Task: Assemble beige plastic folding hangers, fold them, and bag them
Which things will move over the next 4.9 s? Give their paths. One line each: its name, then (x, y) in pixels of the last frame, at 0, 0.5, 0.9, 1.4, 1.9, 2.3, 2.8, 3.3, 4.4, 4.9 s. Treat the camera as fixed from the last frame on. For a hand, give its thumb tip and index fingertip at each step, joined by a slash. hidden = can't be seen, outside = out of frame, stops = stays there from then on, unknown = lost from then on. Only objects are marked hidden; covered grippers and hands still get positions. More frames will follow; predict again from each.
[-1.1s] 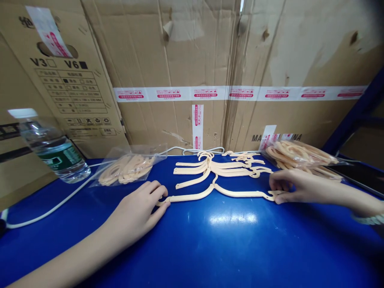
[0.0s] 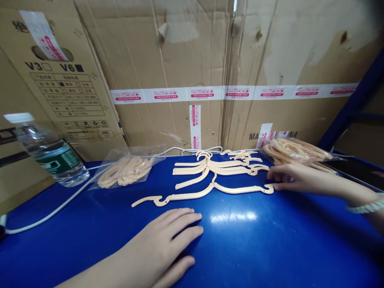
beige plastic folding hanger: (208, 170) (208, 170) (208, 170) (208, 170) (208, 170) (208, 170) (208, 170) (208, 169) (231, 183) (226, 193)
beige notched hanger end piece: hidden hidden hidden hidden hidden (206, 190) (175, 207) (146, 192) (151, 191) (147, 194)
left hand: (186, 257)/(205, 234) (187, 254)/(206, 234) (187, 249)/(206, 234) (188, 250)/(206, 238) (188, 255)/(203, 240) (202, 279)/(216, 241) (185, 206)/(186, 213) (169, 191)/(163, 199) (169, 199)/(162, 203) (170, 204)/(159, 206)
right hand: (272, 185)/(269, 183) (270, 183)/(269, 184) (267, 177)/(267, 181) (237, 154)/(233, 157) (229, 155)/(222, 156) (231, 203)/(206, 187) (222, 244)/(201, 231) (230, 173)/(233, 175) (251, 187)/(245, 185) (251, 194)/(248, 194)

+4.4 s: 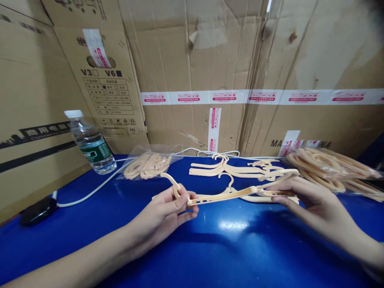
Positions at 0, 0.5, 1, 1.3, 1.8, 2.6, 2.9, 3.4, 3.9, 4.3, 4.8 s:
beige plastic folding hanger: (253, 190) (247, 199) (245, 187) (250, 167) (231, 194) stops
beige notched hanger end piece: (175, 186) (171, 189) (162, 191) (172, 182) (163, 210) (174, 199) (175, 200) (174, 202) (170, 204) (165, 207) (168, 197)
left hand: (192, 196)/(184, 200) (193, 201)/(180, 202) (189, 194)/(179, 197) (201, 219)/(199, 211) (204, 261)/(216, 232) (204, 251)/(214, 224) (203, 256)/(214, 226) (205, 261)/(213, 223) (202, 270)/(208, 220) (200, 269)/(203, 221) (204, 251)/(203, 214)
right hand: (275, 197)/(269, 194) (276, 204)/(272, 203) (272, 206)/(267, 203) (277, 196)/(271, 192) (265, 209)/(266, 213) (268, 201)/(265, 204) (268, 200)/(262, 203) (267, 201)/(262, 203) (267, 201)/(261, 203) (266, 202)/(259, 203) (286, 181)/(279, 179)

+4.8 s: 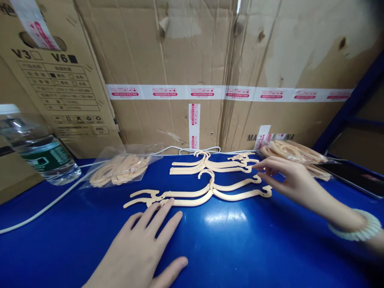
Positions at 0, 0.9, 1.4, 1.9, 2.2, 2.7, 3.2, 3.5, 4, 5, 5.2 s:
beige notched hanger end piece: (147, 202) (149, 197) (155, 198) (155, 198) (152, 193) stops
beige notched hanger end piece: hidden hidden hidden hidden hidden hidden hidden hidden hidden (173, 218) (165, 208)
left hand: (183, 255)/(183, 215) (183, 247)/(182, 204) (165, 208)/(165, 188) (163, 200)/(168, 192) (174, 230)/(192, 226) (174, 233)/(191, 231) (173, 236)/(194, 235) (175, 237)/(195, 238) (175, 238)/(193, 242) (186, 217)/(186, 225) (174, 202)/(174, 213)
right hand: (259, 173)/(254, 172) (264, 192)/(258, 187) (265, 193)/(257, 185) (265, 192)/(257, 185) (265, 187)/(258, 178) (266, 174)/(263, 173) (260, 163)/(254, 163) (244, 156)/(238, 156) (227, 160)/(226, 157) (186, 234)/(190, 225) (221, 169)/(214, 166)

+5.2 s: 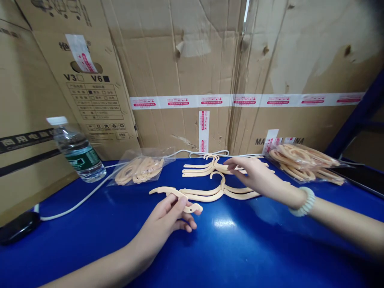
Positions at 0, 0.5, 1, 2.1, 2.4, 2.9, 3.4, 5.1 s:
beige plastic folding hanger: (214, 169) (215, 163) (245, 166) (232, 187) (232, 175) (236, 166) (226, 195) (226, 194)
beige notched hanger end piece: (184, 201) (175, 195) (163, 188) (160, 193) (159, 193) (167, 190) (169, 195) (169, 201)
left hand: (193, 195)/(190, 206) (194, 204)/(187, 199) (184, 189)/(180, 193) (187, 197)/(173, 201) (187, 193)/(178, 197) (204, 225)/(207, 232) (203, 259)/(211, 228) unknown
right hand: (231, 170)/(224, 167) (237, 169)/(237, 171) (259, 184)/(255, 183) (259, 198)/(251, 195) (261, 194)/(254, 192) (262, 191)/(258, 190) (258, 206)/(257, 210) (254, 196)/(258, 201)

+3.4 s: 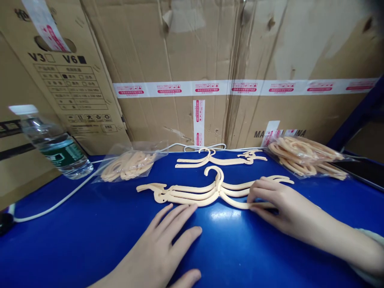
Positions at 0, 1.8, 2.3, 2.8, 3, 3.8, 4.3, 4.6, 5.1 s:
beige plastic folding hanger: (220, 193) (220, 191) (219, 190) (219, 190) (219, 189) (217, 182) stops
right hand: (254, 204)/(253, 209) (250, 194)/(255, 199) (251, 195)/(252, 198) (268, 191)/(255, 176) (265, 217)/(251, 179) (252, 198)/(248, 172) (250, 216)/(263, 224) stops

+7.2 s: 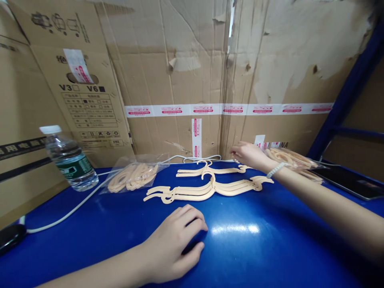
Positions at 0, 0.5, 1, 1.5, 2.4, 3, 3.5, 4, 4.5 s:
beige plastic folding hanger: (206, 170) (206, 170) (206, 170) (206, 166) (229, 186) (228, 191) (225, 195) (221, 190) (222, 182)
beige notched hanger end piece: (235, 154) (196, 208) (177, 201) (176, 192) (166, 194) (165, 196) (161, 197) (157, 196) (155, 200)
left hand: (198, 245)/(210, 236) (205, 219)/(205, 216) (192, 200)/(187, 213) (193, 201)/(188, 207) (183, 201)/(178, 205) (182, 201)/(177, 204) (180, 204)/(172, 206) (179, 205)/(168, 204) (171, 204)/(170, 201)
right hand: (234, 153)/(233, 156) (211, 223)/(213, 222) (223, 172)/(220, 172) (217, 169)/(220, 169) (240, 192)/(237, 192) (241, 195)/(237, 194) (241, 201)/(237, 202) (239, 206)/(237, 208) (238, 200)/(234, 198)

